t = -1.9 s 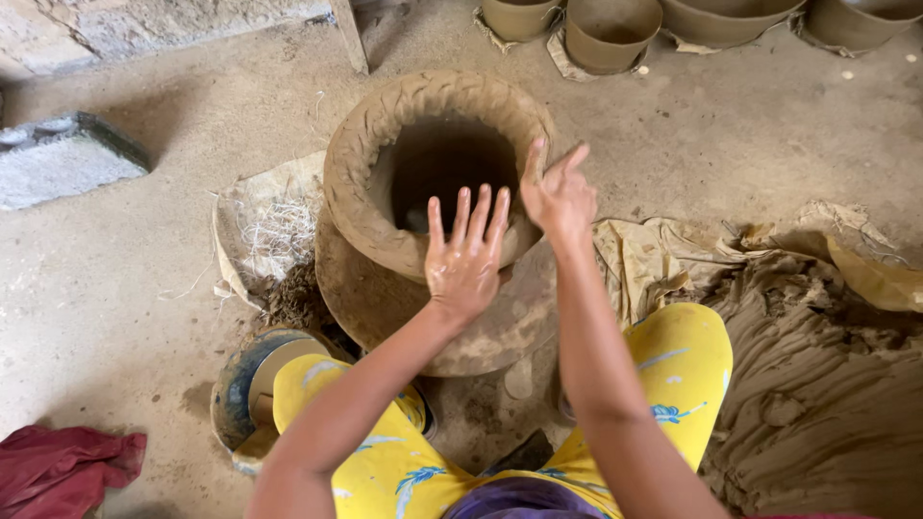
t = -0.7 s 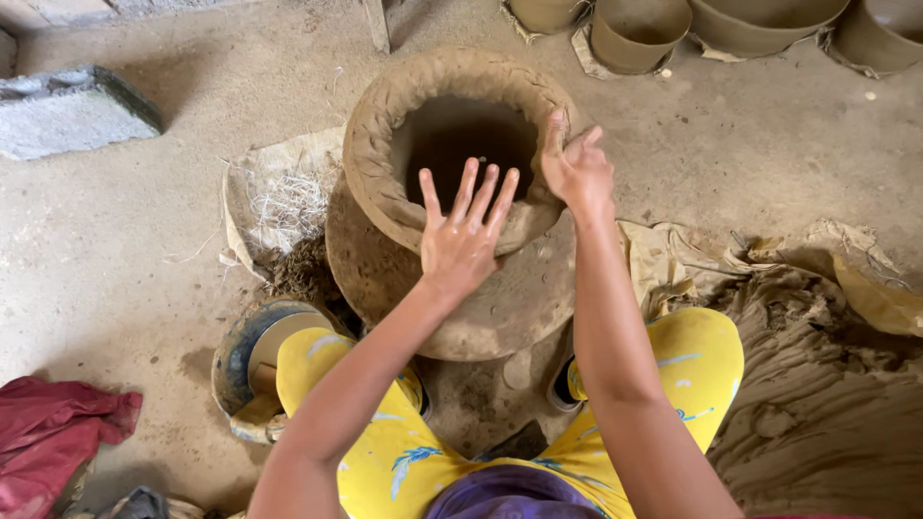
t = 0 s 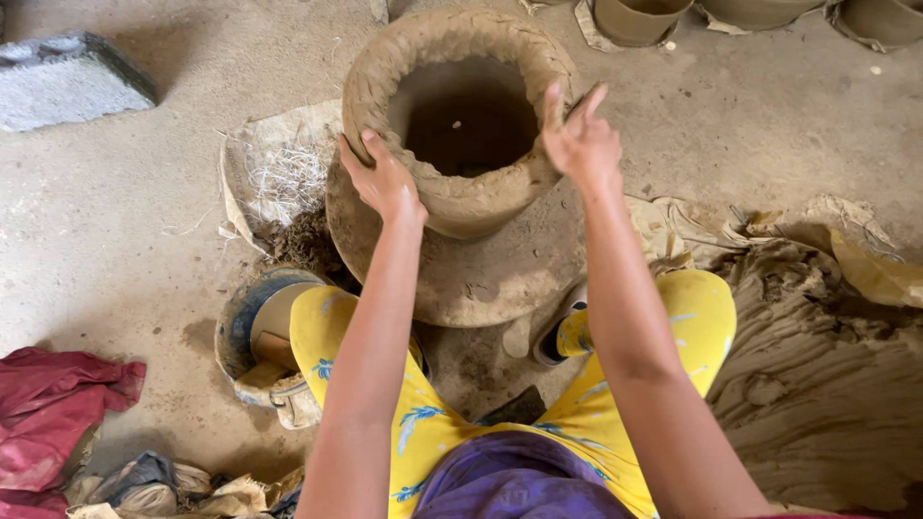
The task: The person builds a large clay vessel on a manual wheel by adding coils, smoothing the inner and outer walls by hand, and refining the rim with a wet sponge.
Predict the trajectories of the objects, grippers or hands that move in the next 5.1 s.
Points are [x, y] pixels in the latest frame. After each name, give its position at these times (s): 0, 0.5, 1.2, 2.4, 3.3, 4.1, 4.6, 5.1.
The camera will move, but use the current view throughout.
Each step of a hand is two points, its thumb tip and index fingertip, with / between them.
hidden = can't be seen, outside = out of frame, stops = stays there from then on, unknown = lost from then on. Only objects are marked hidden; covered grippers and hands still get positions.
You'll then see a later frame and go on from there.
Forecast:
large clay vessel: [461, 118] [457, 121] [442, 140] [438, 136] [430, 145] [435, 142] [430, 140] [430, 133]
thick clay coil: [562, 133] [604, 82] [503, 89] [532, 45] [533, 43] [513, 93] [494, 81] [525, 63]
left hand: [371, 131]/[339, 134] [404, 84]/[323, 49] [413, 71]/[401, 39] [440, 69]/[446, 27] [443, 77]/[451, 23] [433, 70]/[445, 37] [436, 71]/[440, 34] [431, 69]/[430, 24]
right hand: [544, 87]/[606, 82] [586, 72]/[590, 74] [489, 116]/[490, 71] [511, 61]/[519, 34] [509, 65]/[531, 29] [490, 100]/[498, 91] [495, 101]/[486, 85] [489, 91]/[504, 67]

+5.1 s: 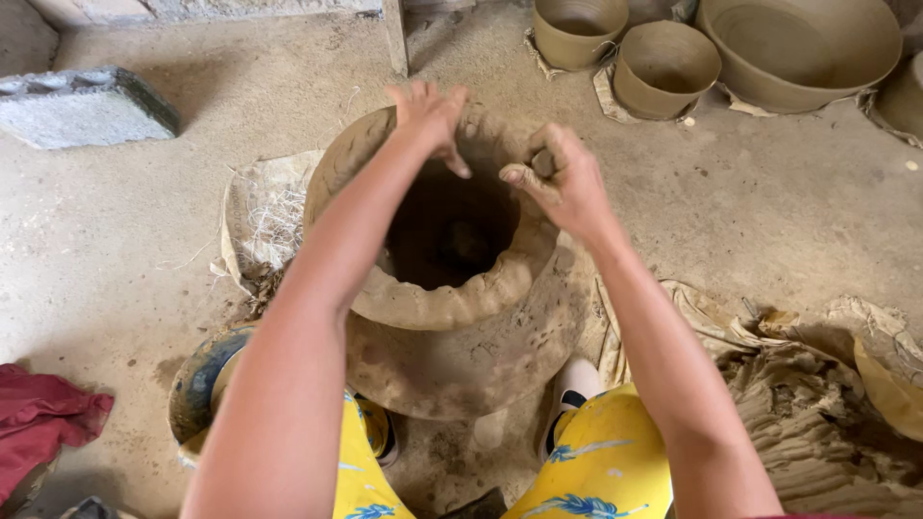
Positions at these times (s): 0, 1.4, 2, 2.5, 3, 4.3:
thick clay coil: [542, 161] [537, 166] [502, 218] [509, 168] [505, 197] [502, 224]
left hand: [446, 142]/[451, 97] [473, 166]/[469, 88] [464, 157]/[464, 85] [465, 162]/[470, 92] [456, 148]/[455, 113] [463, 185]/[484, 67]
right hand: [500, 187]/[519, 162] [509, 192]/[521, 157] [485, 247]/[494, 193] [491, 202]/[491, 162] [485, 227]/[491, 185] [479, 233]/[505, 202]

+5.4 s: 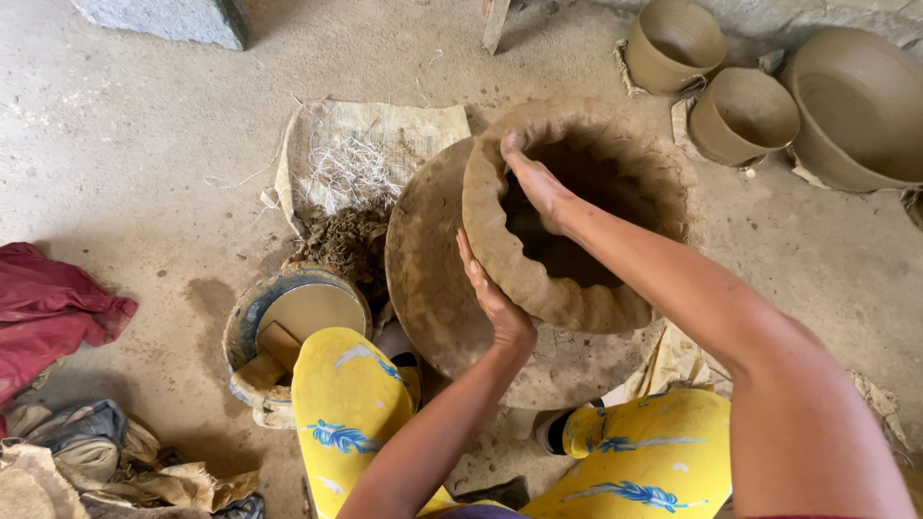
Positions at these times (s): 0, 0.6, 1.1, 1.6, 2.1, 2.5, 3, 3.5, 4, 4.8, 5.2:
large clay vessel: [577, 216] [559, 206] [573, 210] [558, 200] [575, 198] [569, 202] [577, 208] [566, 206] [570, 207] stops
left hand: [471, 262]/[461, 231] [427, 191]/[466, 179] [463, 264]/[477, 243] [430, 191]/[461, 186] [467, 260]/[464, 245] [442, 193]/[472, 187] [467, 265]/[460, 248] [448, 171]/[473, 172] [441, 262]/[461, 241] [488, 256]/[450, 230] [457, 237]/[435, 215]
right hand: [510, 134]/[508, 159] [485, 238]/[481, 245] [485, 220]/[479, 247] [492, 254]/[497, 263] [488, 211]/[478, 223] [493, 244]/[494, 250] [491, 212]/[485, 229] [501, 250]/[492, 252] [490, 220]/[482, 239] [473, 203]/[490, 239] [492, 122]/[495, 157]

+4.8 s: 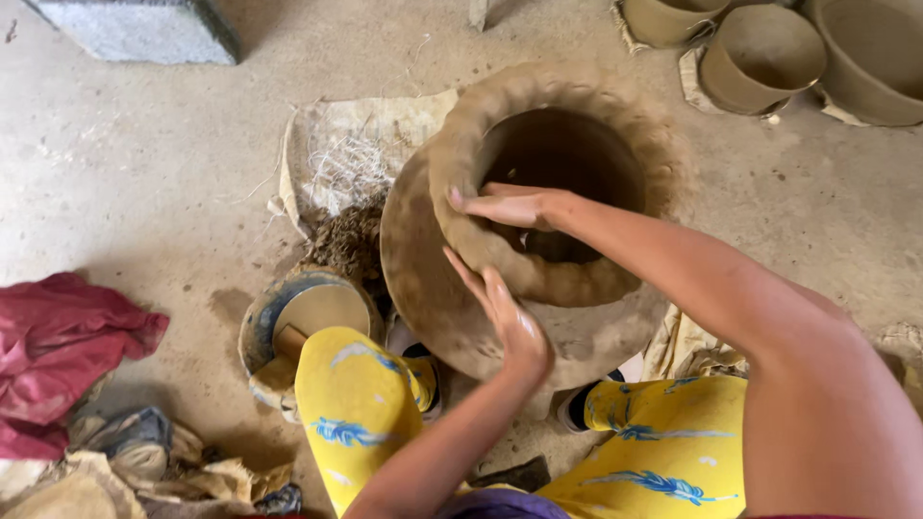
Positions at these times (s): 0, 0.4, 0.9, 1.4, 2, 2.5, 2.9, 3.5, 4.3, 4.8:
left hand: [470, 258]/[433, 234] [439, 242]/[419, 220] [429, 240]/[430, 222] [443, 227]/[437, 211] [433, 228]/[428, 200] [436, 203]/[429, 176] [431, 223]/[427, 199] [425, 211]/[426, 186] [438, 178]/[437, 155] [443, 177]/[439, 157]
right hand: [453, 204]/[481, 235] [462, 118]/[476, 150] [474, 108]/[484, 136] [479, 101]/[486, 128] [440, 154]/[487, 157] [446, 148]/[497, 146] [443, 132]/[491, 143] [463, 161]/[489, 162] [537, 84]/[524, 79] [556, 105]/[535, 70]

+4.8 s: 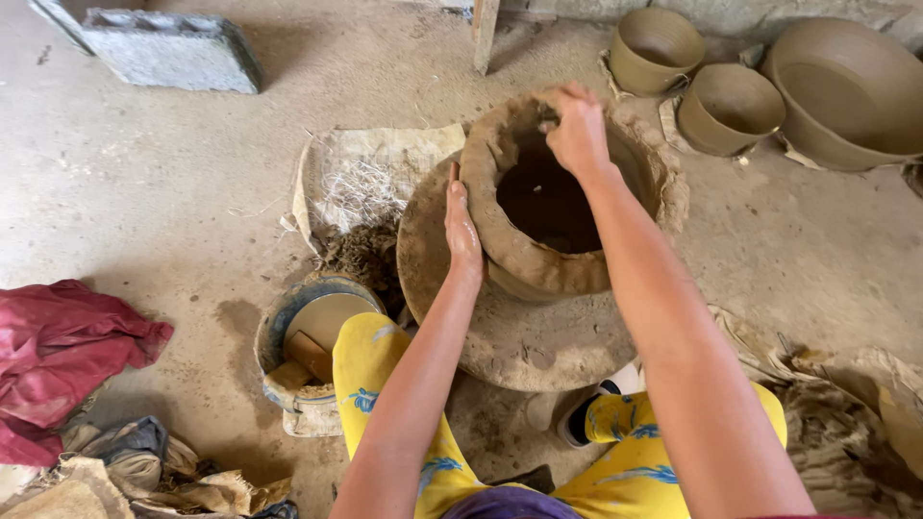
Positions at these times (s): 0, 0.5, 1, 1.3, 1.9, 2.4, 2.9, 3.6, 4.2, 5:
large clay vessel: [573, 195] [571, 198] [567, 187] [558, 193] [568, 196] [552, 193] [574, 183] [542, 170] [550, 176] [539, 173]
round pottery wheel: [532, 259] [533, 263] [526, 256] [521, 260] [529, 262] [522, 259] [538, 247] [517, 239] [526, 245] [516, 244]
left hand: [457, 180]/[452, 165] [454, 180]/[455, 163] [456, 185]/[447, 167] [431, 176]/[437, 169] [424, 206]/[436, 192] [430, 165]/[453, 167] [472, 251]/[470, 236] [426, 259]/[437, 240] [424, 218]/[442, 206] [405, 195]/[428, 186]
right hand: [559, 124]/[541, 92] [483, 86]/[464, 85] [517, 80]/[503, 117] [495, 119]/[503, 162] [523, 91]/[516, 132] [458, 225]/[495, 208] [444, 151]/[494, 158] [442, 253]/[486, 205] [458, 252]/[507, 218] [461, 250]/[485, 211]

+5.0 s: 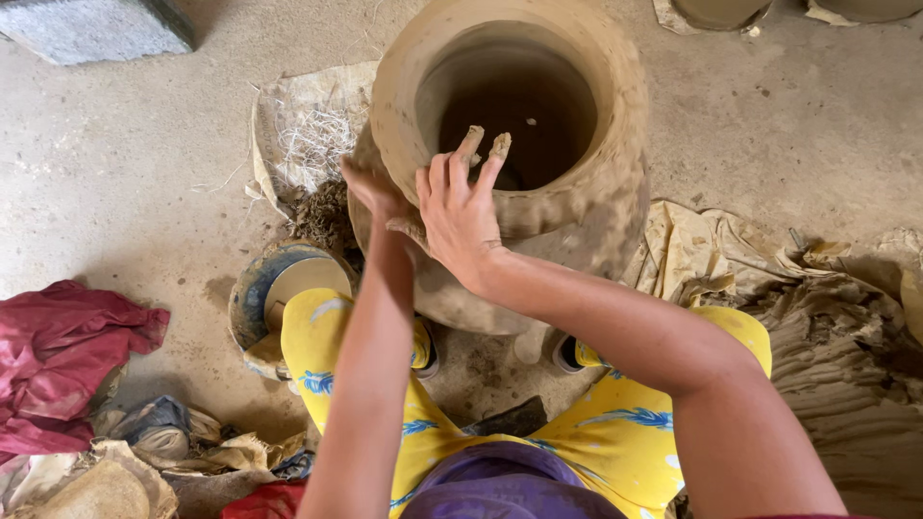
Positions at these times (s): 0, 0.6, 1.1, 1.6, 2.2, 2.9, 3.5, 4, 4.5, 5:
large clay vessel: [508, 112] [526, 115] [523, 112] [523, 131] [506, 107] [517, 130] [515, 129] [498, 122] [498, 114] [516, 107]
round pottery wheel: [499, 195] [512, 195] [509, 189] [506, 189] [503, 188] [495, 200] [499, 193] [490, 191] [489, 192] [489, 178]
left hand: [367, 161]/[394, 145] [407, 187]/[429, 169] [408, 188]/[428, 170] unknown
right hand: [428, 218]/[446, 171] [390, 213]/[448, 164] [405, 190]/[427, 135] [412, 196]/[435, 147] [597, 158]/[646, 174] [851, 459]/[825, 491] outside/[859, 260] [602, 148]/[592, 133] [604, 196]/[595, 181] [709, 144]/[662, 117]

